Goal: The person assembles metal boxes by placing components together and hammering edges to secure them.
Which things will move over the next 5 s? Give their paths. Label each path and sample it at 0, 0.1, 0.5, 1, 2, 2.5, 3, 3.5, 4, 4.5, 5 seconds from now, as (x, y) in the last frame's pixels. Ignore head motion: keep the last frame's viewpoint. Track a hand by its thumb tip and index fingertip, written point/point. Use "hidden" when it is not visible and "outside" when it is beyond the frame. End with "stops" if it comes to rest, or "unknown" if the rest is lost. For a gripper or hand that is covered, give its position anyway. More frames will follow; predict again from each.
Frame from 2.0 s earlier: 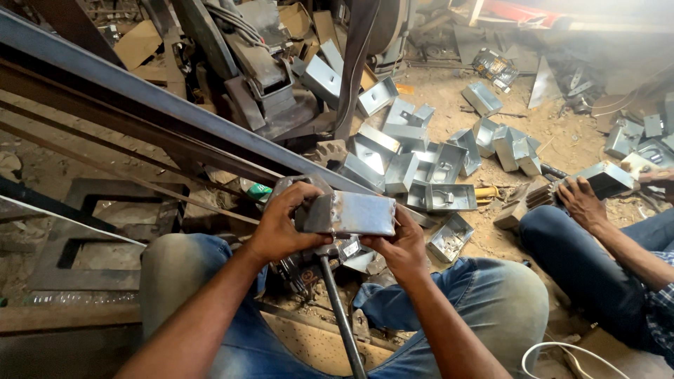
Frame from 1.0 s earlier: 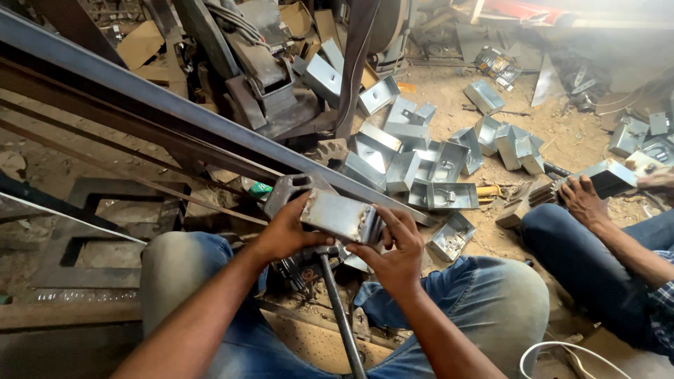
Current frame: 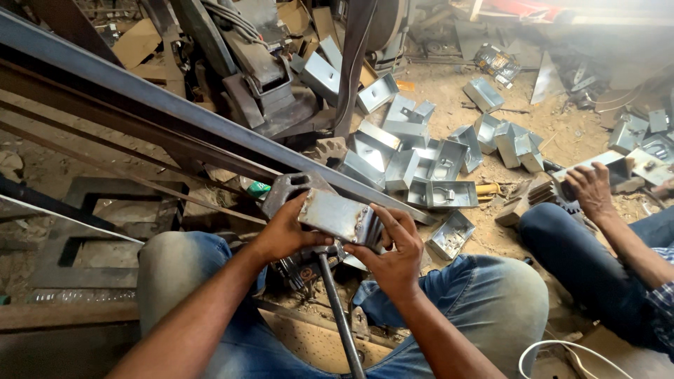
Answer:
open sheet-metal box with slot: (338, 218) (338, 218) (337, 218) (336, 218) (338, 216) (352, 229) (376, 209) (381, 206) (386, 216) (372, 225) (374, 228)
left hand: (331, 244)/(332, 198) (331, 243)/(331, 199) (328, 242)/(331, 196) (327, 239)/(330, 194) (326, 239)/(320, 193) (336, 246)/(329, 189) (374, 246)/(359, 202) (394, 264)/(386, 221) (391, 287)/(348, 208) (382, 285)/(325, 204) (377, 279)/(326, 206)
right hand: (345, 247)/(373, 205) (345, 247)/(373, 204) (346, 247)/(373, 204) (347, 246)/(374, 204) (351, 244)/(377, 202) (355, 247)/(381, 220) (358, 234)/(390, 222) (373, 238)/(394, 226) (368, 249)/(400, 228) (361, 260)/(390, 238) (369, 262)/(393, 226)

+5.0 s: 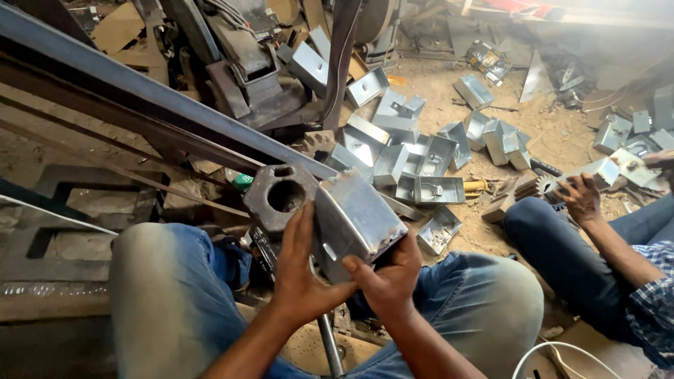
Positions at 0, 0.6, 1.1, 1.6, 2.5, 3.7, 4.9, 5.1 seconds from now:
open sheet-metal box with slot: (356, 223) (341, 222) (291, 211) (286, 211) (283, 214) (269, 208) (339, 221) (351, 221)
left hand: (358, 276)/(306, 199) (353, 275)/(297, 193) (289, 223)/(282, 203) (280, 221)/(287, 208) (258, 214)/(284, 208) (220, 222)/(259, 196) (312, 236)/(301, 199) (310, 236)/(306, 200)
right hand: (349, 258)/(375, 222) (362, 234)/(373, 216) (406, 204)/(395, 201) (382, 215)/(378, 207) (348, 231)/(350, 227) (332, 262)/(338, 267) (369, 228)/(349, 212) (390, 224)/(354, 221)

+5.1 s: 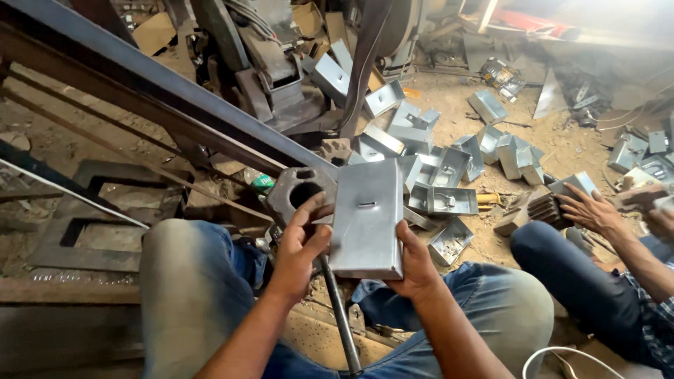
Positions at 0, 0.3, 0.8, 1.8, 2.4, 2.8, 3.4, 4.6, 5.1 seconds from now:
open sheet-metal box with slot: (366, 219) (378, 219) (402, 235) (332, 221) (331, 226) (330, 225) (327, 214) (319, 204) (314, 201)
left hand: (329, 229)/(325, 197) (320, 221)/(316, 196) (306, 214)/(313, 203) (304, 214)/(325, 209) (290, 214)/(333, 210) (289, 214)/(327, 207) (295, 210)/(322, 209) (293, 220)/(277, 213) (313, 245)/(291, 235)
right hand: (404, 225)/(368, 221) (421, 236)/(372, 217) (451, 261)/(368, 209) (442, 226)/(379, 200) (397, 235)/(365, 204) (396, 229)/(362, 207) (373, 230)/(355, 233) (351, 221)/(336, 229) (464, 194)/(449, 191)

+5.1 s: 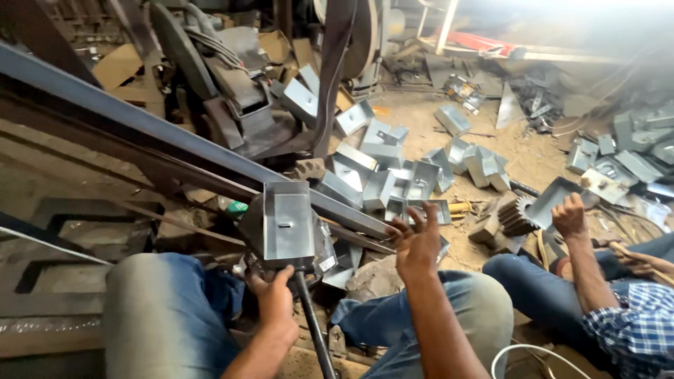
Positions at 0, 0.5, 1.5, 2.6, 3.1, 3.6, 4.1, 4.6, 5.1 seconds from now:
open sheet-metal box with slot: (288, 224) (285, 228) (274, 228) (267, 215) (278, 216) (289, 215) (282, 216) (283, 231) (289, 232)
left hand: (289, 269)/(267, 260) (285, 259)/(292, 263) (279, 263)/(281, 265) (237, 222)/(216, 206) (239, 223)/(232, 221) (245, 214)/(242, 189) (242, 223)/(236, 218) (238, 220)/(239, 204) (248, 211)/(258, 188)
right hand: (429, 206)/(416, 204) (327, 243)/(324, 237) (315, 250)/(304, 251) (294, 264)/(285, 263) (295, 271)/(288, 271) (295, 271)/(288, 272) (294, 273)/(287, 274) (292, 276)/(285, 279) (285, 290)/(283, 295)

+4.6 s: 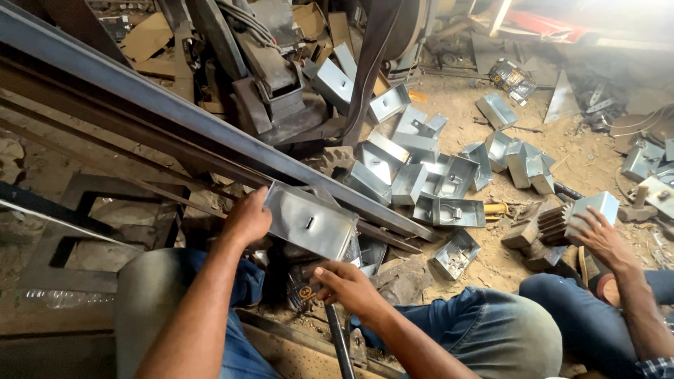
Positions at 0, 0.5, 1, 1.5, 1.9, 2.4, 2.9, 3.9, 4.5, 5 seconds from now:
open sheet-metal box with slot: (310, 221) (318, 224) (313, 222) (301, 216) (296, 211) (292, 213) (308, 208) (414, 227) (393, 191) (393, 191)
left hand: (265, 206)/(267, 189) (276, 200)/(288, 176) (269, 203)/(274, 182) (269, 210)/(254, 192) (264, 209)/(255, 199) (264, 201)/(252, 187) (276, 199)/(271, 191) (330, 222)/(327, 208) (331, 257)/(335, 228) (334, 266)/(337, 233)
right hand: (318, 271)/(310, 273) (310, 284)/(306, 288) (314, 279)/(309, 279) (317, 266)/(313, 264) (315, 268)/(315, 265) (351, 241)/(345, 242) (363, 229)/(365, 218) (425, 231)/(414, 233) (387, 237)/(381, 226) outside/(476, 360)

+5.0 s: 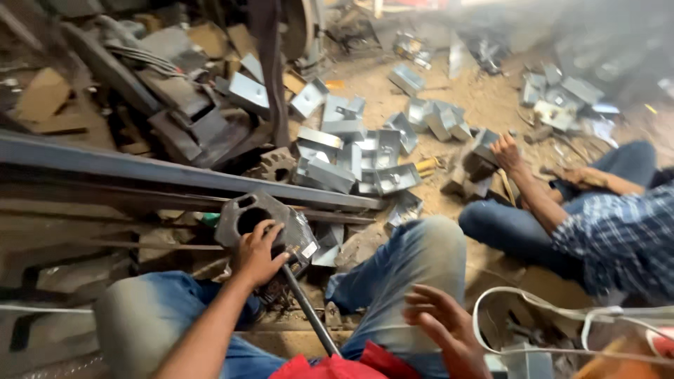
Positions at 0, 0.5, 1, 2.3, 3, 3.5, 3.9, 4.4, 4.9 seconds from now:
sheet-metal box with scorched welded end: hidden hidden hidden hidden (306, 275) (257, 247) (243, 236) (268, 200) (266, 198)
hammer with dark metal handle: (309, 311) (309, 311) (309, 311) (309, 311) (309, 311) (305, 325) (298, 322) (293, 315) (292, 314)
left hand: (286, 256)/(280, 226) (283, 253)/(278, 219) (283, 250)/(279, 217) (283, 249)/(278, 220) (290, 315)/(289, 233) (269, 284)/(262, 224) (269, 265)/(247, 207) (268, 256)/(221, 200) (264, 255)/(217, 197)
right hand: (425, 319)/(418, 293) outside outside (480, 378)/(478, 360) (354, 246)/(341, 258) (309, 284)/(313, 274) (280, 313)/(282, 298) (277, 297)/(278, 298) (278, 297)/(281, 300)

